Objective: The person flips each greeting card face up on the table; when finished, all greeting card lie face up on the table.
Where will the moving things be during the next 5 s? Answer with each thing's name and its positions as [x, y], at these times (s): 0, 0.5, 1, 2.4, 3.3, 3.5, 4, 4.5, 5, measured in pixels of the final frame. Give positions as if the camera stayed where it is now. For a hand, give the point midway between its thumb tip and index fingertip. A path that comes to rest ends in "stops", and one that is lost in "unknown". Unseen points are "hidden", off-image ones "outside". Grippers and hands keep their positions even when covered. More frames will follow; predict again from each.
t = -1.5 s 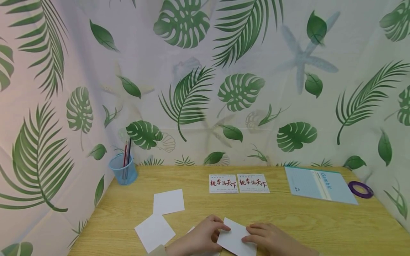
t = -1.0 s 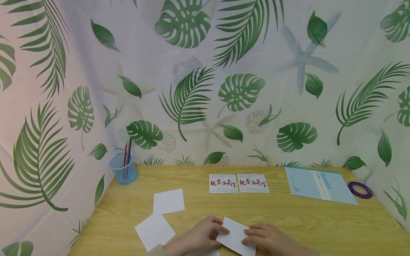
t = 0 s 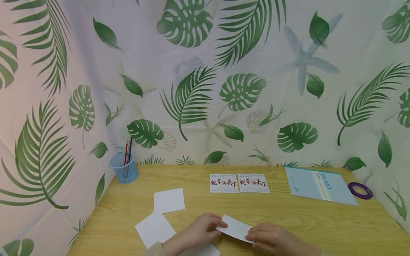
greeting card with plum blossom branch: [236, 228] [236, 225] [240, 225] [246, 217] [254, 211] [256, 211] [259, 208] [261, 208] [262, 206]
left hand: [229, 222] [230, 215] [228, 211] [232, 204] [239, 197] [241, 197] [244, 197] [246, 196] [247, 197]
right hand: [252, 233] [254, 225] [256, 220] [266, 204] [273, 196] [276, 195] [277, 194] stops

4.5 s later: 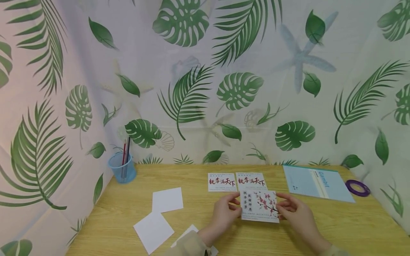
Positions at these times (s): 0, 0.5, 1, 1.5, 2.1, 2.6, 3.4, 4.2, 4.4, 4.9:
left hand: [245, 195] [245, 196] [245, 197] [245, 198] [245, 198] [246, 199] [244, 199] [230, 193] [226, 193] [214, 195]
right hand: [277, 194] [277, 194] [276, 195] [276, 195] [275, 196] [276, 196] [276, 195] [266, 192] [261, 191] [249, 194]

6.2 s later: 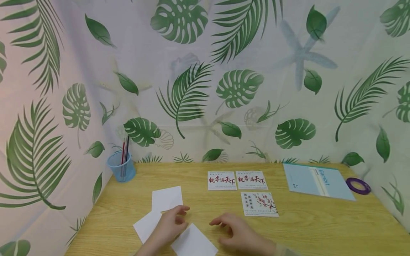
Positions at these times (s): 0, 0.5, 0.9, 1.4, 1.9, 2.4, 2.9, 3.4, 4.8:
left hand: [197, 210] [195, 212] [195, 217] [194, 220] [195, 219] [195, 217] [195, 216] [194, 218] [197, 219]
right hand: [220, 224] [215, 233] [216, 239] [216, 239] [215, 240] [215, 240] [216, 239] [216, 240] [225, 223]

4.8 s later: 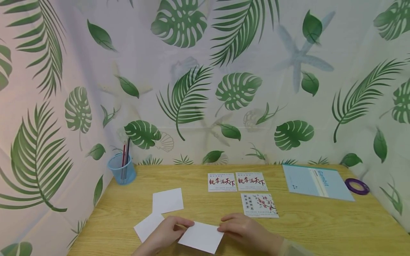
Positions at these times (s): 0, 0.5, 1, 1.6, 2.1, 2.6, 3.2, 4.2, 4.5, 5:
greeting card with pink carnations: [201, 237] [207, 228] [206, 218] [211, 211] [216, 206] [221, 205] [223, 201] stops
left hand: [197, 220] [199, 219] [200, 214] [203, 207] [207, 201] [211, 197] [213, 193] [215, 196] stops
right hand: [226, 224] [228, 219] [229, 215] [233, 202] [237, 197] [240, 195] [242, 194] [243, 196] stops

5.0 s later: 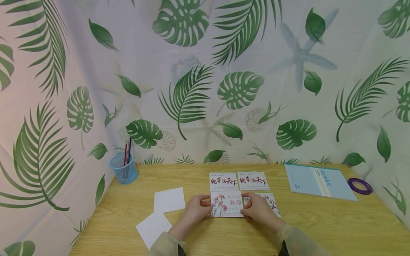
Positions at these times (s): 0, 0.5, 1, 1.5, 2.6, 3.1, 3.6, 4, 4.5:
left hand: [218, 196] [217, 196] [217, 196] [211, 192] [176, 191] [167, 193] stops
right hand: [245, 197] [244, 199] [243, 199] [243, 193] [222, 192] [213, 195] [201, 196] [195, 197] [190, 200]

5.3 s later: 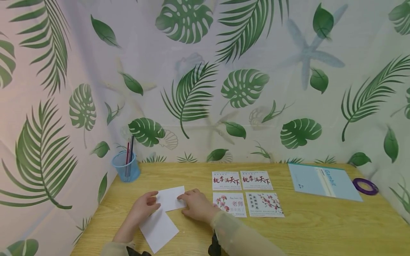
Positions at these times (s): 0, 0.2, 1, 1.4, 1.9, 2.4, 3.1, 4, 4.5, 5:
greeting card with sunflowers: [171, 198] [171, 198] [171, 198] [171, 196] [172, 195] [172, 193] [173, 191] [173, 190] [174, 191] [176, 193]
right hand: [189, 198] [189, 198] [189, 198] [189, 198] [189, 196] [190, 193] [191, 188] [194, 183] [196, 181] [198, 178]

